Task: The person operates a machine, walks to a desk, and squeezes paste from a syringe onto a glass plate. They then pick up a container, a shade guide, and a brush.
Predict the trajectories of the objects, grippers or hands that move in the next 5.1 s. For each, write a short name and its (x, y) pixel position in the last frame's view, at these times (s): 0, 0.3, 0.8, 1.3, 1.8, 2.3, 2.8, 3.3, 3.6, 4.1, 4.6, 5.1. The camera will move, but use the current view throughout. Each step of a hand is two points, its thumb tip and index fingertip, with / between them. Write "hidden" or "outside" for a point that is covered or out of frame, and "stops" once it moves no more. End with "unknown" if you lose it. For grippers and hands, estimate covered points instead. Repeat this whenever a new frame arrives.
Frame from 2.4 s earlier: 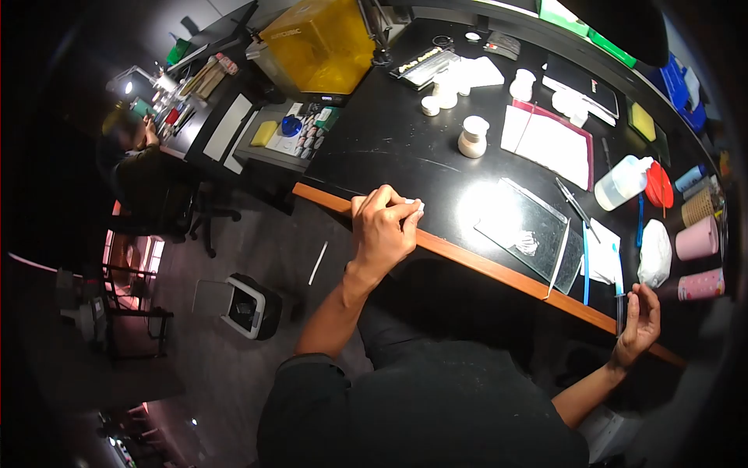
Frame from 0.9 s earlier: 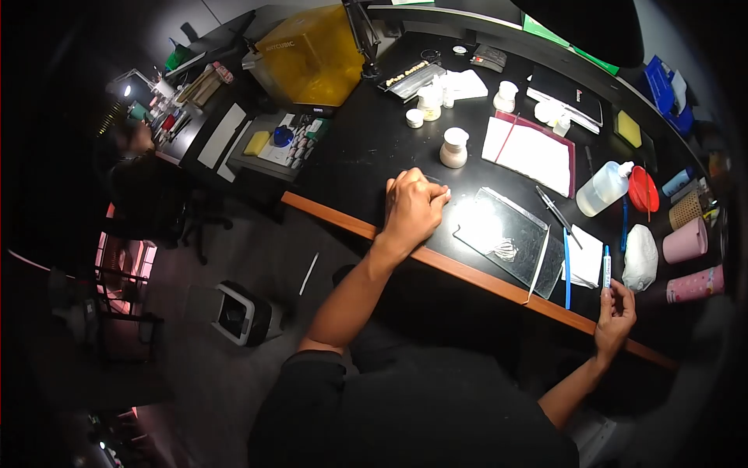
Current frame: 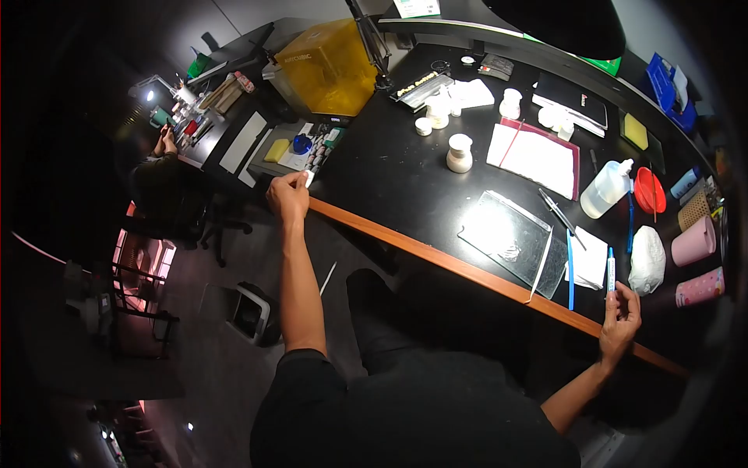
small white tissue wad: (309, 178) (338, 194) (286, 258) (232, 316) hidden hidden hidden hidden hidden hidden hidden hidden
left hand: (306, 174)/(304, 173) (336, 195)/(332, 194) (281, 260)/(283, 260) (228, 317)/(246, 316) (359, 294)/(356, 294) (363, 199)/(353, 183) (402, 182)/(372, 159) (400, 179)/(370, 158) (399, 174)/(369, 154) (398, 176)/(368, 159) (385, 193)/(362, 174) (380, 202)/(359, 181)
right hand: (613, 293)/(617, 285) (614, 293)/(617, 284) (607, 288)/(612, 285) (612, 288)/(619, 290) (619, 289)/(623, 279) (621, 292)/(626, 281) (623, 300)/(628, 292) (620, 304)/(629, 296) (615, 300)/(625, 290) (612, 288)/(620, 277) (610, 288)/(617, 277) (610, 284)/(616, 270)

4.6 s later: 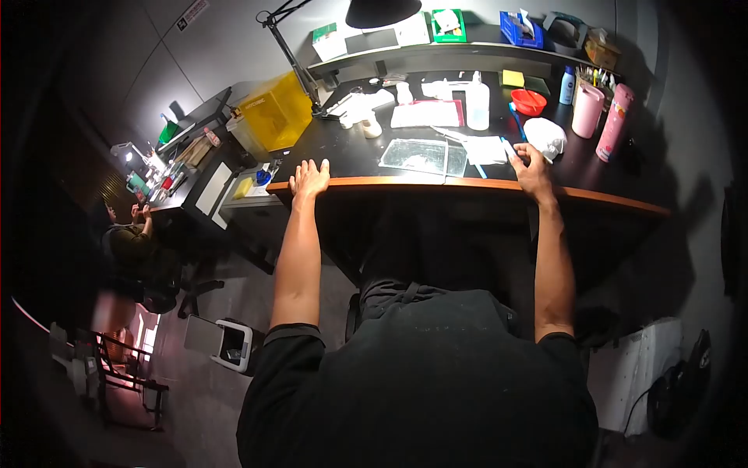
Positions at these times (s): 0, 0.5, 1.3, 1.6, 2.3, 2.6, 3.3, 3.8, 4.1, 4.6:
left hand: (325, 161)/(309, 160) (322, 168)/(307, 163) (318, 177)/(309, 169) (316, 178)/(308, 169) (316, 200)/(311, 176) stops

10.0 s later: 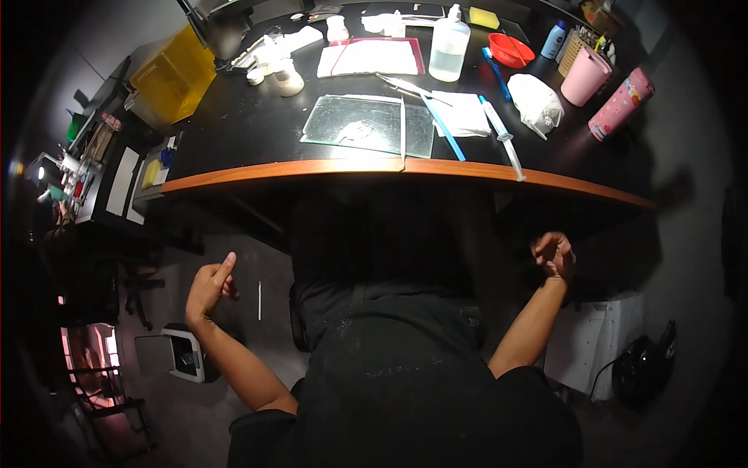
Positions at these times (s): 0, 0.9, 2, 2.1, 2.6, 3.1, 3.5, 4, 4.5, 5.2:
left hand: (231, 254)/(228, 284) (410, 334)/(380, 317) (286, 271)/(300, 297) (281, 268)/(299, 295) (265, 265)/(291, 290) (287, 267)/(316, 277) (276, 256)/(321, 216) (436, 342)/(392, 253) (431, 361)/(420, 280) (430, 370)/(465, 337)
right hand: (572, 250)/(539, 250) (393, 250)/(346, 301) (405, 236)/(409, 266) (405, 236)/(407, 267) (406, 244)/(406, 275) (351, 286)/(327, 250) (374, 272)/(361, 219) (431, 221)/(351, 188) (433, 205)/(340, 194) unknown

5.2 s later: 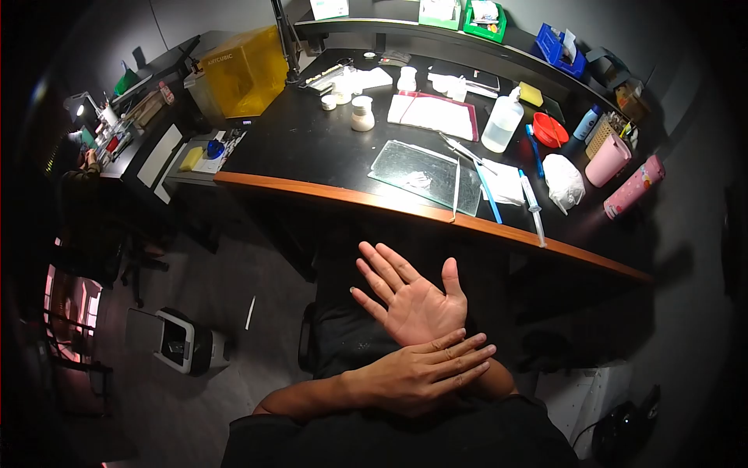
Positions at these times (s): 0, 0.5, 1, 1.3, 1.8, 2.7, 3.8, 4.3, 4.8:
left hand: (452, 390)/(490, 362) (449, 327)/(464, 276) (326, 237)/(324, 222) (329, 247)/(347, 217) (291, 237)/(358, 213) (287, 245)/(359, 216) (297, 247)/(366, 218) unknown

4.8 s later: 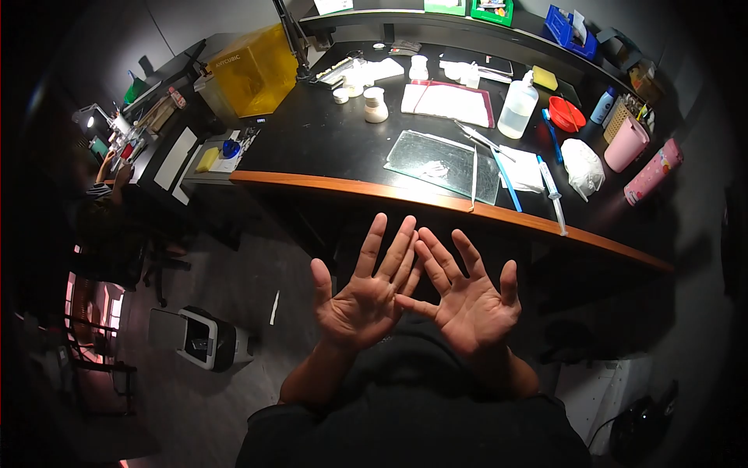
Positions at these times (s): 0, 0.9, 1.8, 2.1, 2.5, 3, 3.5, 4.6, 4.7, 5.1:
dental shade guide with a row of tooth samples: (339, 73) (339, 73) (339, 73) (339, 73) (339, 73) (342, 67) (345, 62) (300, 69) (301, 69) (354, 95)

